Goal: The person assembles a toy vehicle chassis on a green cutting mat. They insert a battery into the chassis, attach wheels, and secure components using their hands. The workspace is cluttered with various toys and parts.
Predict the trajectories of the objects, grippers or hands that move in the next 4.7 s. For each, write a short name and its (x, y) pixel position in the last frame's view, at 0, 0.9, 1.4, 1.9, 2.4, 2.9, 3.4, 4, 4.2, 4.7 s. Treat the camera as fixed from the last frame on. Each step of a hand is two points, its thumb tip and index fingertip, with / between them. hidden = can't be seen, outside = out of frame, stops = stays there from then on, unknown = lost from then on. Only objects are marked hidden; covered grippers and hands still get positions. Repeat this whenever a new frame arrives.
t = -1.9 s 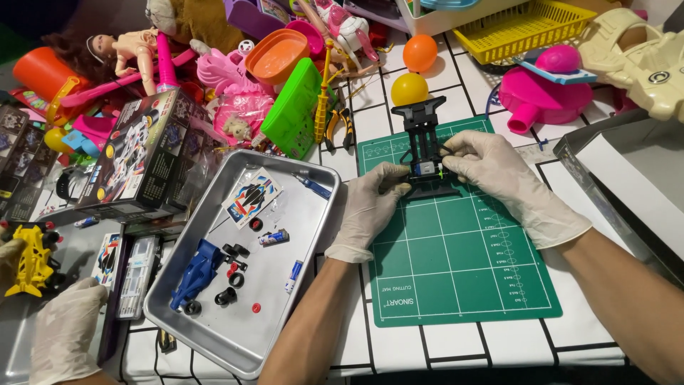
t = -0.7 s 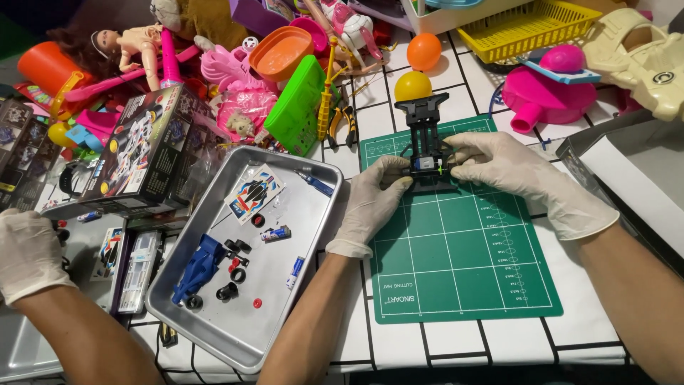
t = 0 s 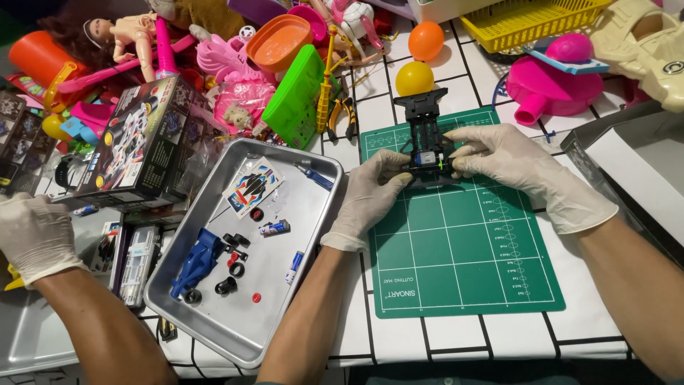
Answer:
black toy car chassis: (426, 139) (426, 141) (426, 140) (425, 141) (424, 140) (425, 139) (424, 141) (433, 127) stops
small black toy wheel: (242, 241) (242, 241) (242, 241) (242, 241) (242, 241) hidden hidden (400, 161) (409, 165) (424, 161)
left hand: (409, 176)/(411, 159) (412, 179)/(412, 161) (414, 180)/(411, 165) (414, 179)/(412, 164) (410, 177)/(410, 167) (231, 246)/(242, 221) (232, 244)/(238, 235) (397, 170)/(395, 151) (412, 175)/(409, 155) (428, 168)/(425, 145)
right hand: (455, 166)/(443, 136) (455, 166)/(448, 136) (456, 166)/(446, 134) (456, 169)/(446, 136) (443, 170)/(442, 137) (447, 165)/(447, 133) (447, 166)/(446, 136) (453, 151)/(447, 125) (445, 150)/(448, 121) (445, 139)/(450, 115)

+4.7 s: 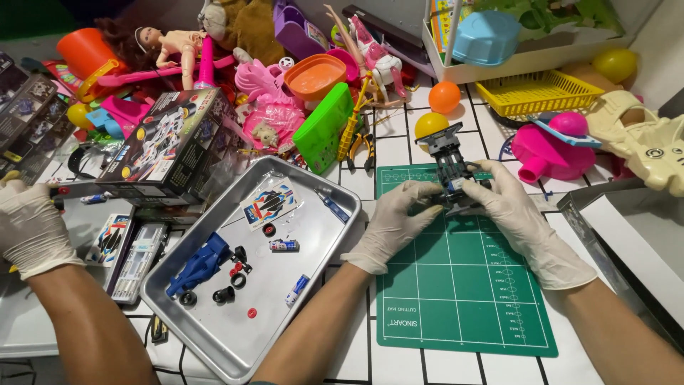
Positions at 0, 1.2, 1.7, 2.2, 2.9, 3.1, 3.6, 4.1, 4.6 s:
black toy car chassis: (450, 168) (459, 163) stops
right hand: (458, 182)/(463, 162) (445, 202)/(460, 169) (446, 202)/(459, 170) (445, 204)/(458, 172) (447, 200)/(459, 172) (445, 199)/(458, 171) (444, 201)/(459, 173) (446, 199)/(461, 170) (441, 202)/(458, 170)

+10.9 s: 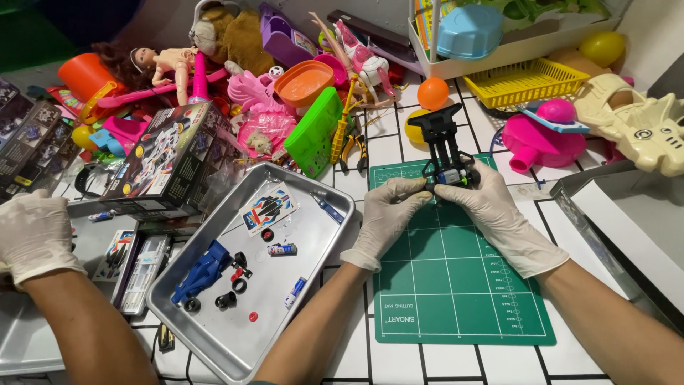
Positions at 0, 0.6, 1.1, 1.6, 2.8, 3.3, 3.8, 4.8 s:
black toy car chassis: (445, 151) (445, 151) (447, 150) (447, 153) (445, 153) (444, 150) (437, 151) (418, 158)
left hand: (432, 195)/(424, 180) (433, 191)/(428, 175) (436, 196)/(427, 181) (436, 200)/(427, 182) (431, 192)/(426, 181) (427, 183)/(428, 180) stops
right hand: (432, 189)/(445, 167) (428, 187)/(439, 166) (437, 188)/(448, 167) (433, 190)/(445, 170) (432, 188)/(442, 166) (434, 180)/(437, 166) (432, 186)/(461, 146) (427, 192)/(429, 179)

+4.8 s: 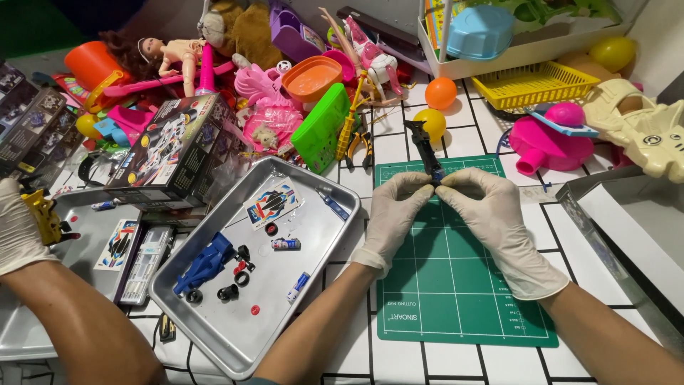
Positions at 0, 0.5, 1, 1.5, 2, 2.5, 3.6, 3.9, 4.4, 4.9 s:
black toy car chassis: (427, 156) (433, 152) (434, 149) (430, 156) (424, 159) (426, 164) (434, 191) (431, 196) stops
small black toy wheel: hidden hidden hidden hidden hidden hidden (419, 212) (411, 218) stops
left hand: (435, 186)/(429, 175) (434, 186)/(431, 175) (431, 183)/(427, 170) (428, 177)/(420, 166) (439, 180)/(429, 166) (432, 184)/(430, 178) (404, 192)/(392, 196) (289, 213)/(291, 199) (278, 238)/(279, 240) (372, 200)/(380, 192)
right hand: (436, 191)/(439, 178) (434, 193)/(439, 179) (433, 190)/(437, 176) (440, 186)/(445, 171) (440, 191)/(445, 179) (433, 195)/(438, 182) (446, 198)/(446, 182) (444, 202)/(442, 187) (444, 204)/(441, 186) (453, 204)/(449, 187)

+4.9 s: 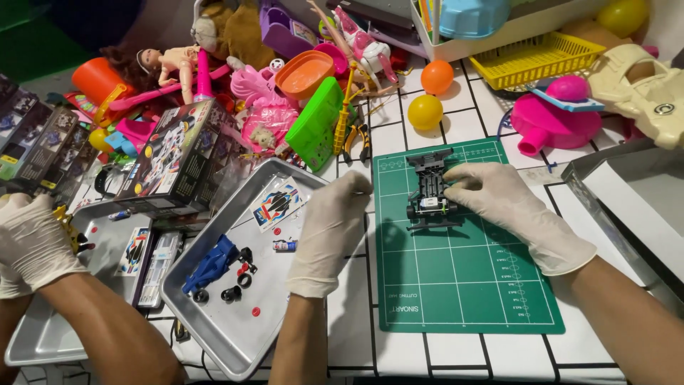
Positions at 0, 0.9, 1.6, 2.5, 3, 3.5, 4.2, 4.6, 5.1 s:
black toy car chassis: (431, 190) (437, 196) (438, 182) (410, 158) (411, 159) (410, 157) (409, 157) stops
small black toy wheel: (411, 212) hidden (413, 195) hidden hidden hidden hidden hidden hidden
small black toy wheel: hidden (432, 167) (452, 206) (451, 182) (447, 184) stops
left hand: (364, 195)/(371, 186) (436, 175)/(427, 160) (441, 202)/(419, 185) (434, 183)/(416, 152) (435, 188)/(417, 154) (436, 187)/(417, 149) (436, 186)/(415, 149) (436, 185)/(416, 149) (431, 183)/(414, 145)
right hand: (450, 192)/(446, 175) (448, 190)/(438, 169) (460, 216)/(449, 202) (458, 192)/(450, 167) stops

